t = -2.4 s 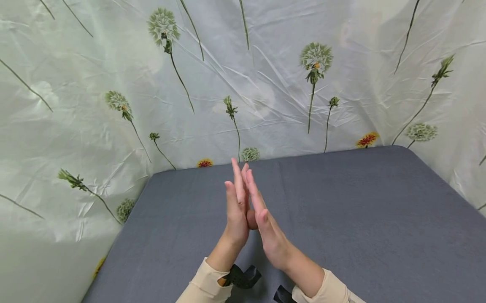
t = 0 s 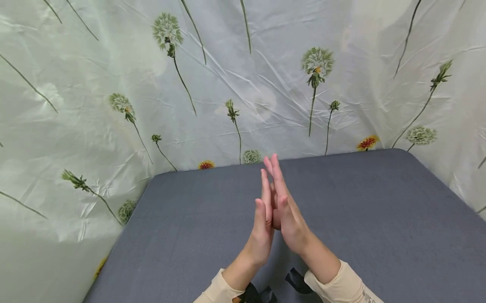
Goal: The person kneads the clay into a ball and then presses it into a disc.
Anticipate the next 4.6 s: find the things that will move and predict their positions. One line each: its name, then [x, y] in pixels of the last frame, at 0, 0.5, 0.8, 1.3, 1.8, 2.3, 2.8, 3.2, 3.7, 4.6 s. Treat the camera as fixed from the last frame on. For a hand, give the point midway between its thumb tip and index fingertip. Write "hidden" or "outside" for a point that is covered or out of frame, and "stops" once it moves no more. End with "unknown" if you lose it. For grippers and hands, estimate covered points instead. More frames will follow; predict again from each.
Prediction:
brown clay ball: [276, 220] [251, 221] [254, 221] [258, 221] hidden hidden hidden hidden hidden hidden
left hand: [256, 180] [224, 169] unknown
right hand: [275, 176] [251, 193] unknown

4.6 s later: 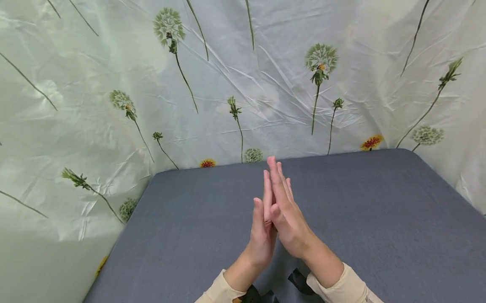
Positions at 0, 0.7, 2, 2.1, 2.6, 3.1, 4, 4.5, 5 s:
brown clay ball: hidden hidden [248, 222] [246, 222] [269, 219] hidden hidden [254, 218] hidden
right hand: [269, 183] [262, 191] [251, 194] [246, 199] [269, 177] [249, 193] [249, 194] [255, 186] [248, 194]

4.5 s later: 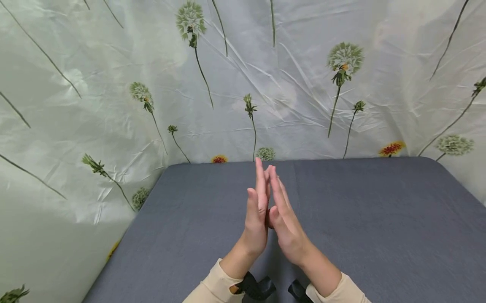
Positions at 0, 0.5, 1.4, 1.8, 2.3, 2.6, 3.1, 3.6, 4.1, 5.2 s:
brown clay ball: [269, 219] hidden hidden [279, 222] [282, 220] [284, 218] [284, 217] [285, 216] [252, 212] [296, 214]
right hand: [271, 186] [264, 194] [255, 199] [279, 180] [260, 194] [285, 177] [259, 196] [287, 175] [248, 199] [288, 216]

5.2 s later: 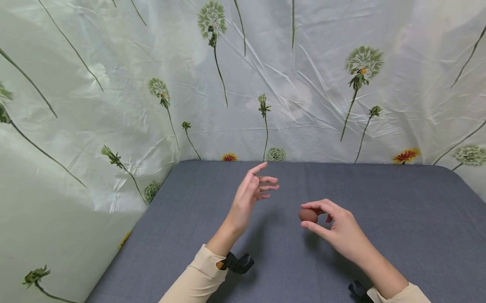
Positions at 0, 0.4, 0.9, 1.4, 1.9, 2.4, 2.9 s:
brown clay ball: [308, 215] [340, 224] [356, 234] [356, 235] hidden hidden hidden
left hand: [261, 170] [261, 188] [256, 196] [257, 198] [258, 197] [261, 197] [263, 197]
right hand: [300, 217] [332, 227] [348, 237] [341, 232] [320, 211] [319, 211] unknown

